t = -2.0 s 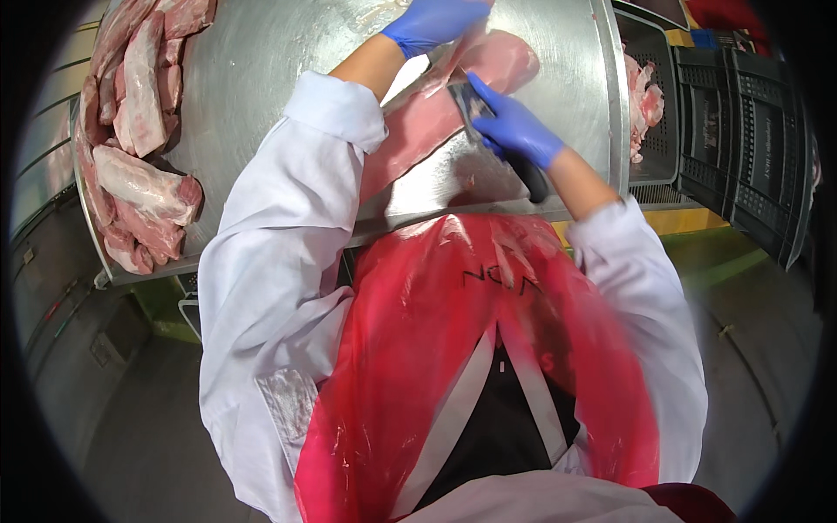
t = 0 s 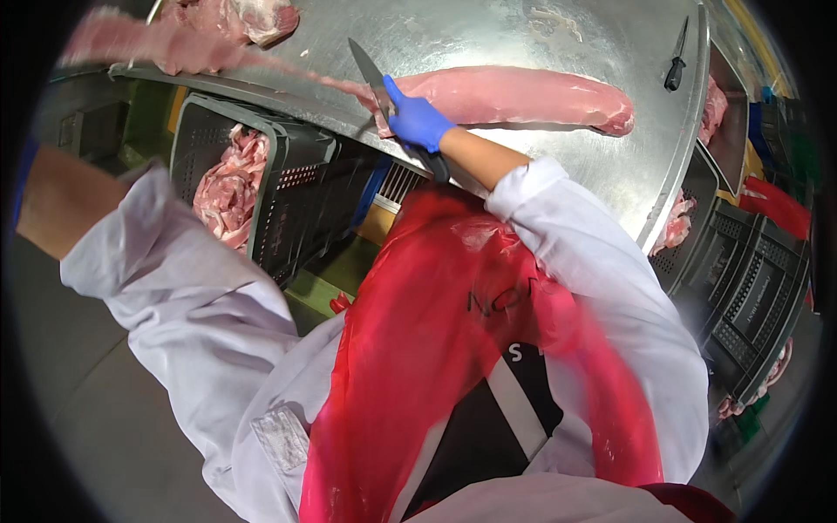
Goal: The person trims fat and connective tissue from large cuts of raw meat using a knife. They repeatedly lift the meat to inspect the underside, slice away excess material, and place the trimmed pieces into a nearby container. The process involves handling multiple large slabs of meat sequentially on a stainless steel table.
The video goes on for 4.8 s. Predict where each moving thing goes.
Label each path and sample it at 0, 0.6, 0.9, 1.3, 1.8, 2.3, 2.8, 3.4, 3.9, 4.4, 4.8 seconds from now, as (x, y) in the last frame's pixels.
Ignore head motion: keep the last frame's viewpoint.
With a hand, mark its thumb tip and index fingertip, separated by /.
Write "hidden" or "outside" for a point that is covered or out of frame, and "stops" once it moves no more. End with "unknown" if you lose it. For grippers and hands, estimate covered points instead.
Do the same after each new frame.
large black-handled knife: (395, 111) (584, 138) (617, 123) (617, 127) (618, 127) (609, 121) (637, 121) (615, 173) (648, 241) (643, 218) (613, 125)
long lean pork loin: (504, 97) (501, 97) (501, 97) (527, 113) (522, 125) (516, 109) (512, 124) (517, 126) (530, 123) stops
right hand: (394, 121)/(392, 83) (578, 142)/(597, 107) (607, 123)/(635, 113) (605, 135)/(635, 129) (608, 136)/(640, 129) (598, 132)/(629, 119) (635, 119)/(650, 94) (618, 180)/(627, 147) (639, 258)/(656, 222) (633, 224)/(655, 202) (613, 127)/(625, 109)

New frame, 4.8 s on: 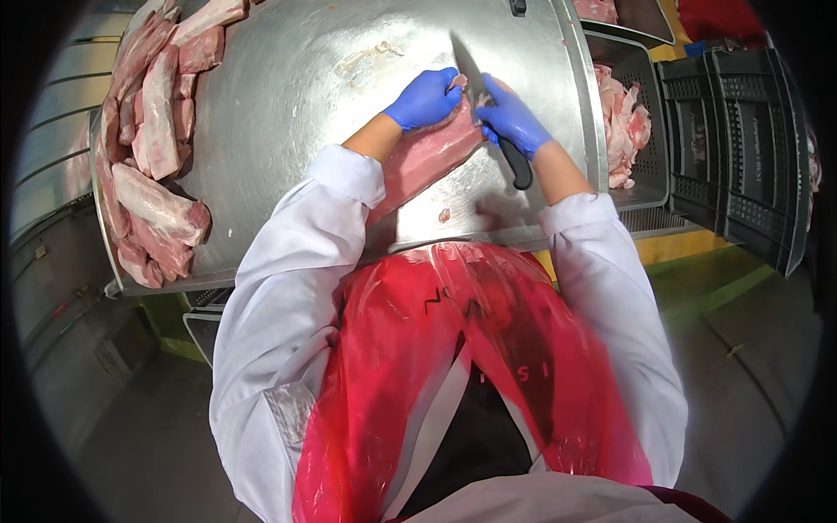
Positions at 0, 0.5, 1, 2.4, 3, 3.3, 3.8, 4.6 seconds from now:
large black-handled knife: (485, 111) (485, 188) (451, 207) (350, 171) (331, 180) (327, 178) (330, 168) (397, 226)
long lean pork loin: (416, 160) (408, 158) (364, 171) (364, 171) (364, 171) (364, 171) (372, 127) (395, 110)
flat strip of trimmed meat: (459, 86) (419, 90) (196, 273) hidden hidden hidden hidden hidden
left hand: (464, 85)/(457, 85) (433, 67)/(428, 68) (159, 310)/(151, 300) (313, 233)/(275, 235) (292, 255)/(266, 261) (291, 256)/(268, 260) (318, 185)/(313, 180) (296, 208)/(298, 206)
right hand: (484, 117)/(488, 80) (479, 189)/(466, 144) (461, 211)/(441, 176) (386, 167)/(344, 165) (366, 177)/(331, 168) (347, 194)/(313, 169) (354, 173)/(316, 161) (425, 231)/(387, 210)

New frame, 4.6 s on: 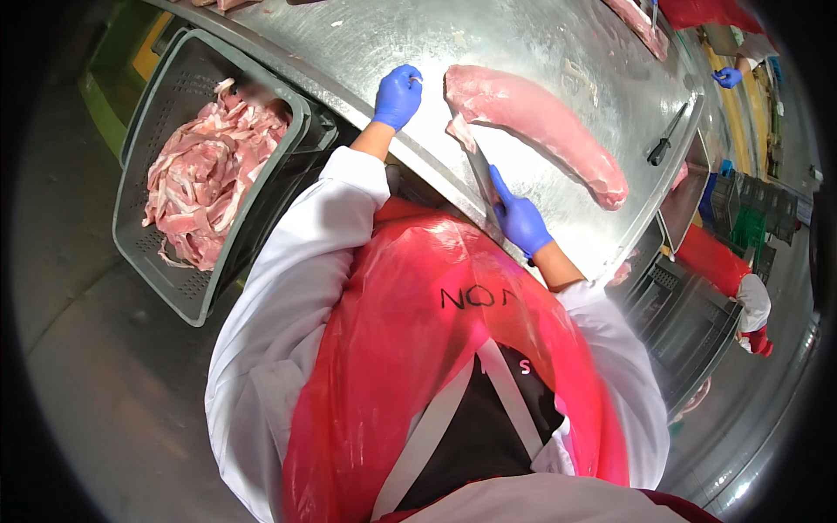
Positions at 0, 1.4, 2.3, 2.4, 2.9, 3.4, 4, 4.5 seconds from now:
large black-handled knife: (487, 183) (495, 157) (592, 185) (580, 160) (550, 148) (516, 227) (585, 287) (574, 300)
long lean pork loin: (543, 115) (543, 115) (539, 148) (534, 151) (532, 149) hidden hidden hidden
half of lean pork loin: hidden hidden hidden hidden hidden (592, 175) (612, 157) (571, 141)
left hand: (416, 79)/(417, 80) (210, 104)/(170, 94) (506, 138)/(524, 123) (501, 146)/(517, 131) (504, 146)/(518, 129) (481, 89)/(482, 86) (587, 154)/(616, 132) (563, 135)/(558, 116)
right hand: (499, 208)/(497, 166) (525, 200)/(520, 163) (582, 198)/(585, 198) (574, 177)/(577, 175) (541, 182)/(544, 178) (516, 248)/(518, 246) (576, 303)/(577, 299) (563, 316)/(564, 314)

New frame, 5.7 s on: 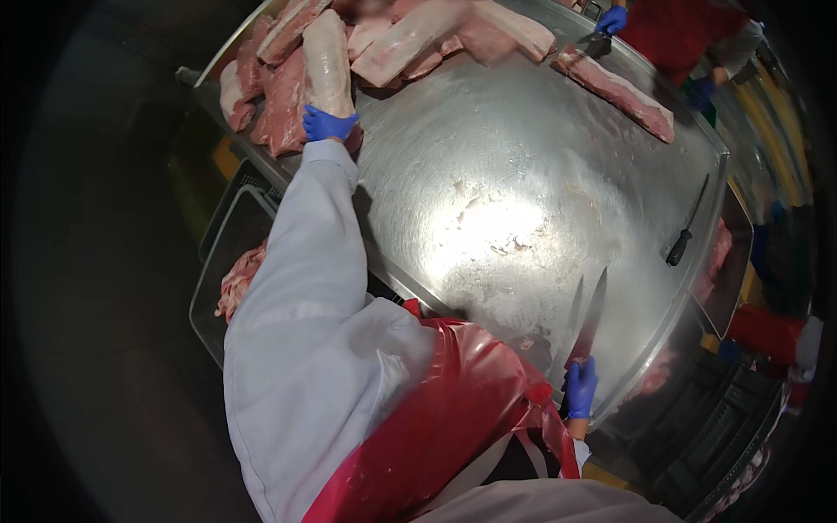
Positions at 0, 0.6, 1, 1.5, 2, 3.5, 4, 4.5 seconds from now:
large black-handled knife: (585, 340) (558, 314) (568, 338) (579, 350) (591, 357) (598, 372) (596, 366) (604, 228)
fat-covered pork loin: (328, 76) (331, 78) (336, 78) (336, 89) (475, 190) (534, 232) (507, 199) (552, 229)
left hand: (356, 117)/(305, 108) (348, 109)/(350, 113) (364, 119)/(363, 120) (359, 126)/(363, 124) (465, 212)/(475, 173) (547, 228)/(544, 174) (522, 184)/(518, 150) (559, 225)/(567, 178)
right hand: (574, 363)/(574, 361) (549, 340)/(553, 339) (556, 361)/(561, 357) (567, 374)/(571, 372) (581, 378)/(582, 377) (581, 391)/(580, 390) (584, 381)/(581, 381) (613, 215)/(633, 211)

